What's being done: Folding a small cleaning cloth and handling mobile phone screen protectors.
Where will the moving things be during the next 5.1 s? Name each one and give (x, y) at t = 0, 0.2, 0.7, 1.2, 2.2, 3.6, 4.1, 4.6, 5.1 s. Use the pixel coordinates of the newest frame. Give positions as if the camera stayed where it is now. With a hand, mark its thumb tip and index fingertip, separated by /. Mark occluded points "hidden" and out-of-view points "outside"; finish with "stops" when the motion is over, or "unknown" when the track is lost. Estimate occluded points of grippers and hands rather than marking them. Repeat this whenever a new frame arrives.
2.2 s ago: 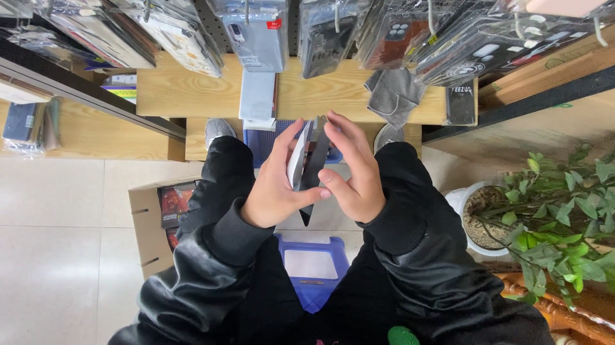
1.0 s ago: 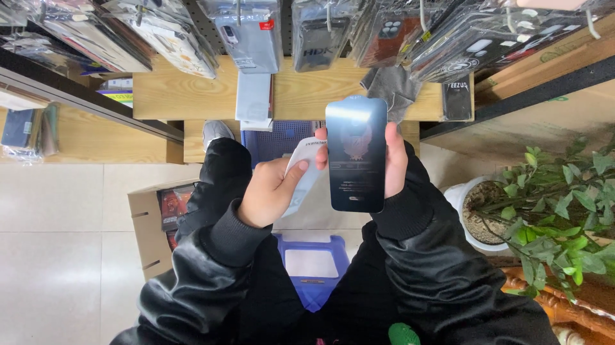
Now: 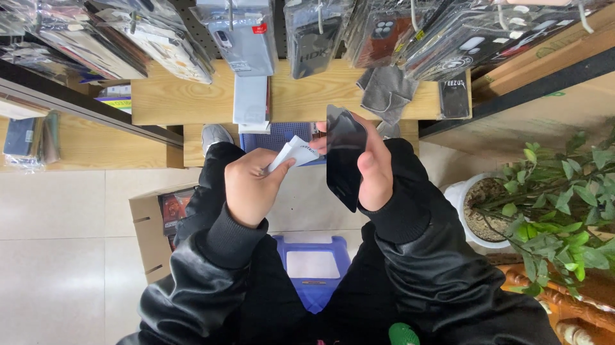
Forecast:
black glass screen protector: (344, 157) (349, 155) (346, 157) (379, 137) (366, 128) (369, 129) (366, 132) stops
white paper sleeve: (293, 154) (293, 154) (292, 160) (296, 159) (299, 164) (297, 164) (295, 165) (295, 164) (294, 169)
left hand: (289, 158)/(286, 159) (290, 158)/(286, 159) (292, 161)/(291, 160) (291, 161)/(291, 159) (293, 164)/(297, 165) (291, 163)/(295, 162) (289, 164)/(293, 162) (288, 163)/(292, 161) (293, 166)/(297, 164)
right hand: (369, 156)/(338, 120) (377, 153)/(341, 119) (370, 153)/(345, 111) (426, 118)/(418, 84) (405, 103)/(398, 96) (402, 109)/(409, 98) (395, 115)/(406, 99) (399, 114)/(407, 99) (389, 116)/(407, 99)

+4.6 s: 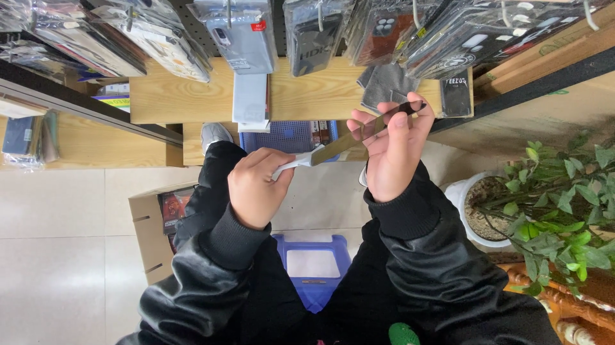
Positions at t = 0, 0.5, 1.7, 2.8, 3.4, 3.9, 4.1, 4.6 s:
black glass screen protector: (367, 131) (365, 133) (364, 135) (378, 135) (342, 175) (370, 137) (361, 137) (358, 135)
white paper sleeve: (295, 163) (294, 168) (297, 169) (304, 185) (297, 181) (294, 186) (295, 185) (294, 171)
left hand: (289, 162)/(293, 160) (293, 165)/(298, 163) (293, 166)/(297, 163) (301, 169)/(310, 162) (294, 158)/(300, 159) (302, 163)/(305, 162) stops
right hand: (401, 113)/(409, 97) (391, 114)/(409, 97) (390, 116)/(409, 96) (418, 109)/(406, 93) (357, 145)/(340, 114) (410, 107)/(396, 100) (401, 108)/(393, 101) (389, 109)/(394, 103)

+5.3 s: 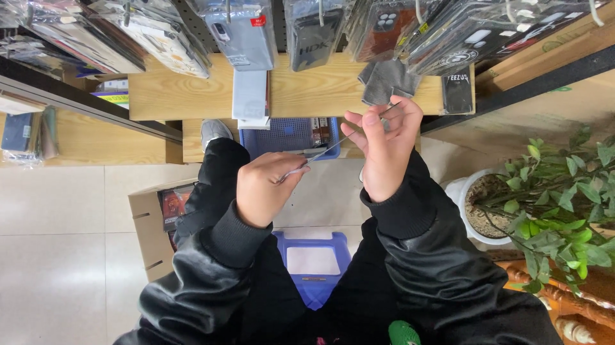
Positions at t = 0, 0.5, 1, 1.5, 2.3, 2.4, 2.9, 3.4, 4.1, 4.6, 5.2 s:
black glass screen protector: (354, 132) (353, 132) (362, 128) (353, 131) (345, 138) (344, 138) (349, 151) (349, 146) (363, 136) (357, 141) (354, 141)
white paper sleeve: (292, 172) (292, 170) (299, 167) (289, 169) (296, 169) (297, 170) (324, 233) (324, 226) (328, 212) (316, 219) (321, 211)
left hand: (303, 164)/(308, 160) (304, 163)/(309, 157) (301, 163)/(307, 151) (300, 162)/(303, 150) (301, 166)/(305, 147) (301, 168)/(305, 147) (333, 198)/(336, 172) (336, 192)/(334, 167) (317, 175)/(324, 174) (313, 171)/(318, 169) (317, 174)/(325, 173)
right hand: (366, 112)/(391, 98) (371, 111)/(389, 100) (382, 106)/(392, 101) (373, 108)/(396, 99) (337, 128)/(379, 108) (330, 132)/(373, 108) (378, 116)/(345, 87) (372, 113)/(338, 89) (399, 104)/(361, 79) (389, 114)/(357, 86) (382, 114)/(353, 91)

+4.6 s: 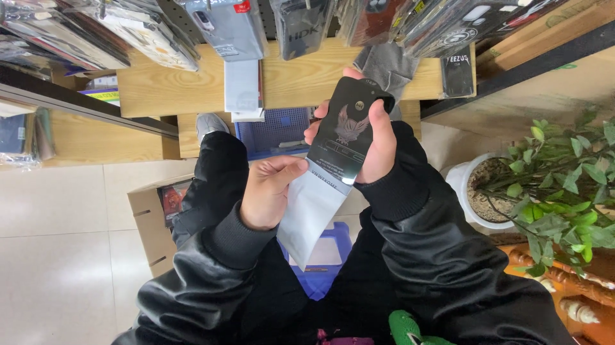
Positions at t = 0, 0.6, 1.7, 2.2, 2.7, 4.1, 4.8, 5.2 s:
black glass screen protector: (349, 131) (346, 131) (339, 144) (329, 153) (317, 163) (359, 139) (336, 148) (319, 148)
white paper sleeve: (311, 213) (316, 205) (313, 235) (302, 237) (299, 244) (318, 212) (313, 202) (305, 194)
left hand: (306, 164)/(311, 161) (310, 167)/(319, 166) (293, 180)/(358, 201) (283, 177)/(350, 197) (280, 182)/(336, 154) (316, 179)/(315, 177) (295, 159)/(300, 163) (279, 152)/(285, 156)
right hand: (381, 102)/(347, 74) (374, 102)/(343, 79) (378, 119)/(326, 92) (354, 144)/(318, 105) (336, 172)/(299, 124) (411, 102)/(362, 86) (369, 133)/(329, 111) (326, 165)/(297, 131)

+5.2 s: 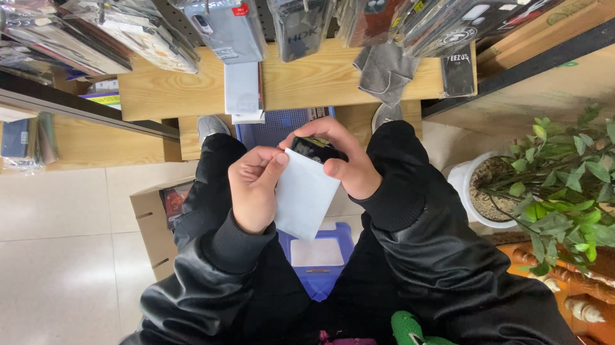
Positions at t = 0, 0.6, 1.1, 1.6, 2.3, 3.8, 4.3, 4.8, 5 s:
white paper sleeve: (306, 195) (294, 189) (293, 183) (303, 160) (300, 166) (317, 122) (305, 188) (297, 191) (297, 192)
left hand: (280, 153)/(286, 158) (271, 146)/(274, 152) (269, 143)/(273, 148) (298, 164)/(291, 166) (296, 169)/(293, 170) (256, 144)/(253, 139) (301, 156)/(298, 159) (288, 149)/(289, 160) (289, 150)/(289, 160)
right hand: (326, 167)/(297, 132) (291, 178)/(283, 146) (295, 162)/(292, 146) (327, 132)/(316, 135) (318, 158)/(318, 154) (378, 88)/(378, 91) (304, 153)/(304, 123) (303, 160)/(301, 137) (302, 161)/(300, 142)

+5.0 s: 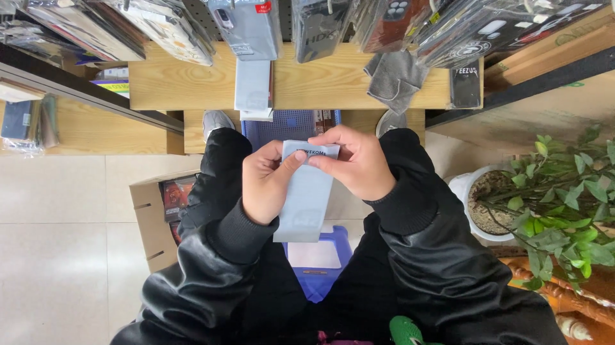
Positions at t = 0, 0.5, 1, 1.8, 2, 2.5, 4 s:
white paper sleeve: (306, 192) (306, 194) (320, 172) (288, 155) (269, 154) (303, 177) (284, 172)
left hand: (301, 149)/(300, 159) (297, 148)/(300, 158) (327, 170)/(321, 167) (276, 134)/(277, 143) (234, 121)/(244, 134) (290, 144)/(287, 160) (240, 121)/(255, 127)
right hand: (313, 161)/(312, 142) (313, 157)/(310, 147) (337, 130)/(336, 121) (298, 177)/(299, 173) (281, 208)/(285, 218) (313, 147)/(308, 162) (292, 178)/(292, 192)

